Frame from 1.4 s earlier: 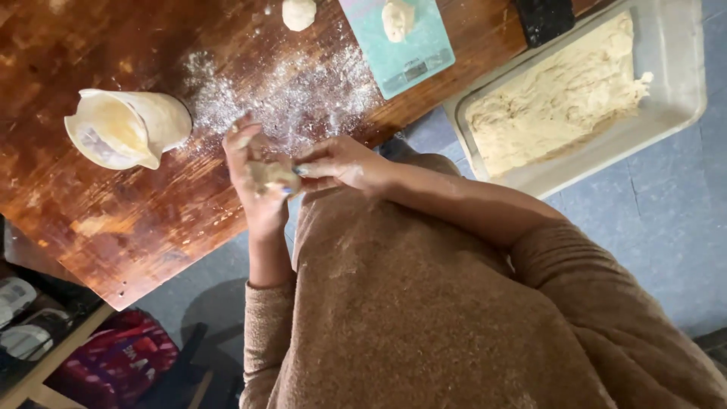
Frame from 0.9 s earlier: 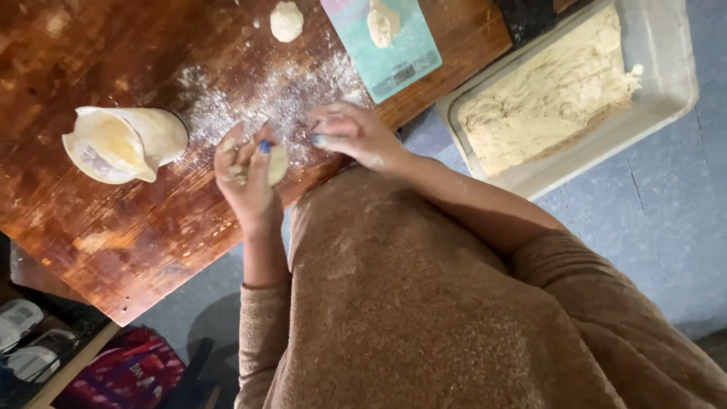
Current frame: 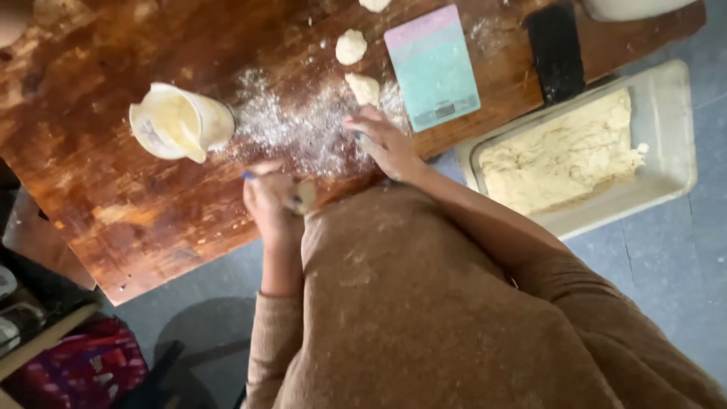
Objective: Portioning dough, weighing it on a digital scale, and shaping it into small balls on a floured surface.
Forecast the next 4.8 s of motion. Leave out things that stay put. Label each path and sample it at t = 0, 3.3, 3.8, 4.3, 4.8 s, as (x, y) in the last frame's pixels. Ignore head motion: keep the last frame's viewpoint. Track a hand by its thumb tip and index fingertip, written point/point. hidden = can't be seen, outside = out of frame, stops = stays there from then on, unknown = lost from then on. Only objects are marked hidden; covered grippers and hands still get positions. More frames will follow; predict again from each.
small round dough ball: (299, 197) (507, 115) stops
left hand: (265, 177)/(277, 166) (515, 192)/(517, 188) (515, 207)/(522, 193) (520, 163)/(524, 136) (507, 208)/(491, 202)
right hand: (357, 142)/(344, 125) (532, 228)/(519, 228) (544, 245)/(550, 244) (533, 250)/(540, 246) (542, 241)/(548, 238)

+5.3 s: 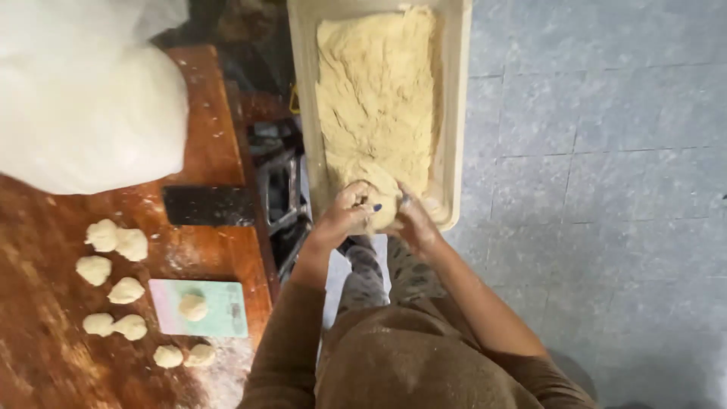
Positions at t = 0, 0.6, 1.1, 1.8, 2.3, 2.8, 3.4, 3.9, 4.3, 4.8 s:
large lump of dough: (374, 198) (360, 227) (348, 272) (267, 350) (202, 401) (185, 364) (167, 344) (177, 320) (186, 314) (176, 331)
left hand: (366, 216)/(372, 198) (333, 255)/(328, 224) (311, 264)/(301, 236) (251, 350)/(247, 336) outside (161, 390)/(155, 390) (173, 365)/(169, 364) (163, 387)/(158, 394) outside (215, 325)/(158, 323)
right hand: (398, 208)/(395, 189) (394, 242)/(370, 219) (362, 270)/(343, 246) (270, 348)/(261, 314) outside/(179, 395) (224, 382)/(204, 377) (188, 332)/(186, 320) (188, 314)/(162, 307) (198, 303)/(191, 299) (178, 329)/(154, 328)

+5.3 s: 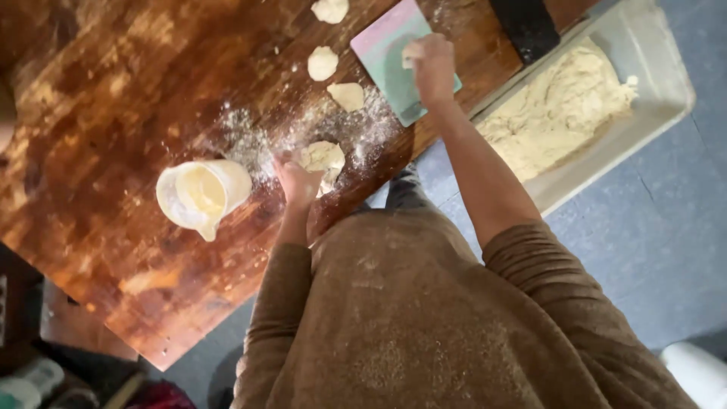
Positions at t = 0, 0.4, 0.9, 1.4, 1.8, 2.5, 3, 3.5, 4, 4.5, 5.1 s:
small round dough ball: (413, 53) (326, 103) hidden hidden hidden hidden hidden (318, 115) stops
large lump of dough: (321, 164) (298, 196) (304, 164) (297, 157) (279, 190) (299, 202) (303, 193) (316, 193) (308, 192) (324, 174) (331, 176)
small lumpy dough ball: hidden hidden hidden hidden hidden hidden hidden (314, 176) (406, 56) stops
left hand: (324, 174)/(297, 147) (289, 194)/(267, 180) (285, 179)/(269, 156) (310, 202)/(298, 176) (241, 184)/(262, 160) (325, 208)/(282, 155) (340, 183)/(316, 160) (326, 174)/(316, 170) (310, 175)/(306, 167) (345, 178)/(322, 135) (332, 168)/(321, 151)
right hand: (414, 62)/(408, 49) (328, 125)/(320, 109) (310, 160)/(314, 137) (295, 145)/(289, 118) (340, 183)/(313, 172) (338, 140)/(261, 138) (314, 104)/(256, 127) (307, 221)/(273, 197) (355, 133)/(353, 94) (328, 171)/(315, 154) (358, 171)/(341, 164)

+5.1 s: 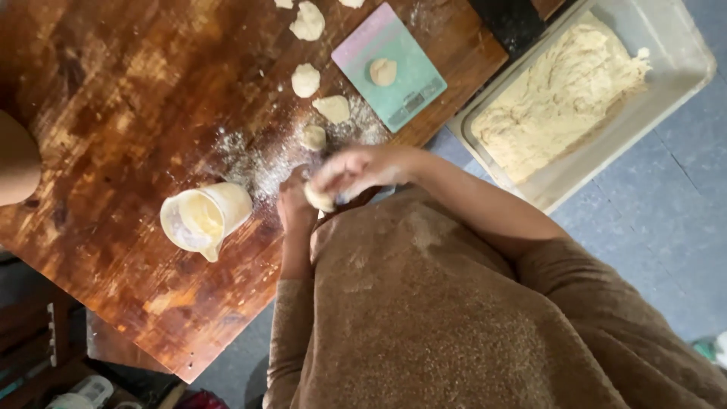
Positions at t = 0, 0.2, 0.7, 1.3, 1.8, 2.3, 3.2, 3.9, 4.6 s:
large lump of dough: (319, 194) (312, 179) (309, 165) (316, 199) (317, 182) (326, 189) (318, 186) (313, 201) (331, 192)
left hand: (324, 183)/(312, 167) (330, 186)/(289, 159) (309, 186)/(294, 179) (298, 208)/(292, 193) (332, 190)/(300, 157) (342, 199)/(301, 165) (324, 192)/(301, 181) (315, 198)/(301, 191) (330, 179)/(326, 173)
right hand: (337, 190)/(321, 185) (361, 65)/(369, 47) (387, 44)/(391, 41) (323, 181)/(315, 168) (318, 175)/(316, 171) (382, 55)/(381, 38) (459, 27)/(465, 15) (399, 107)/(409, 75) (333, 183)/(326, 181)

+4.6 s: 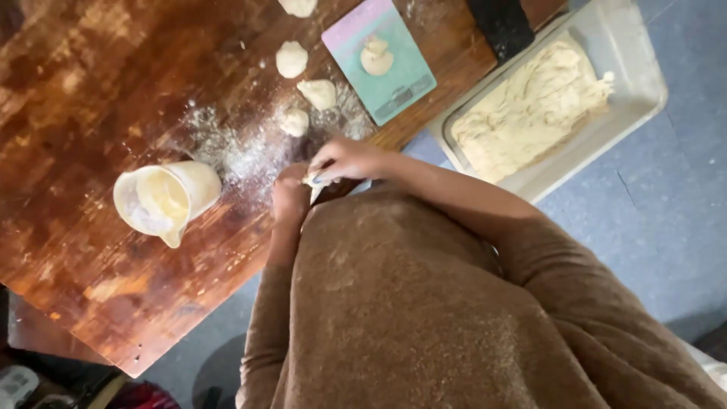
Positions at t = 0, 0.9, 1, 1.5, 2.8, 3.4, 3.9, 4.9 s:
large lump of dough: (317, 183) (276, 188) (266, 192) (268, 168) (305, 164) (306, 157) (311, 159) (298, 201)
small lumpy dough ball: (376, 56) (263, 79) (243, 104) (256, 101) (226, 131) stops
left hand: (317, 171)/(314, 164) (259, 194)/(268, 173) (254, 211)/(258, 176) (270, 183)/(256, 164) (331, 165)/(295, 129) (342, 174)/(331, 140) (328, 147)/(326, 141) (313, 192)/(289, 143)
right hand: (321, 173)/(314, 171) (276, 70)/(277, 69) (256, 99)/(257, 97) (283, 101)/(272, 96) (300, 123)/(279, 131) (300, 122)/(268, 117) (318, 112)/(282, 97) (340, 122)/(342, 91)

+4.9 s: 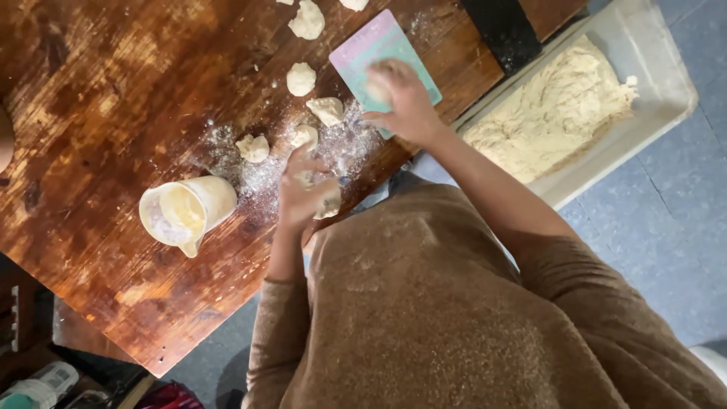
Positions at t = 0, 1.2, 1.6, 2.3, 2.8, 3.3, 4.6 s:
large lump of dough: (323, 195) (330, 184) (303, 189) (295, 197) (285, 179) (309, 170) (334, 159)
small dough ball: (381, 85) (391, 44) (384, 43) (273, 149) (261, 164) stops
left hand: (337, 185)/(309, 137) (336, 184)/(329, 168) (267, 181)/(290, 170) (276, 196)/(271, 187) (295, 205)/(232, 152) (343, 172)/(316, 145) (352, 154)/(347, 147)
right hand: (359, 111)/(359, 79) (331, 176)/(326, 171) (373, 72)/(370, 50) (302, 160)/(284, 152) (292, 165)/(292, 151) (301, 138)/(269, 156) (352, 103)/(306, 92)

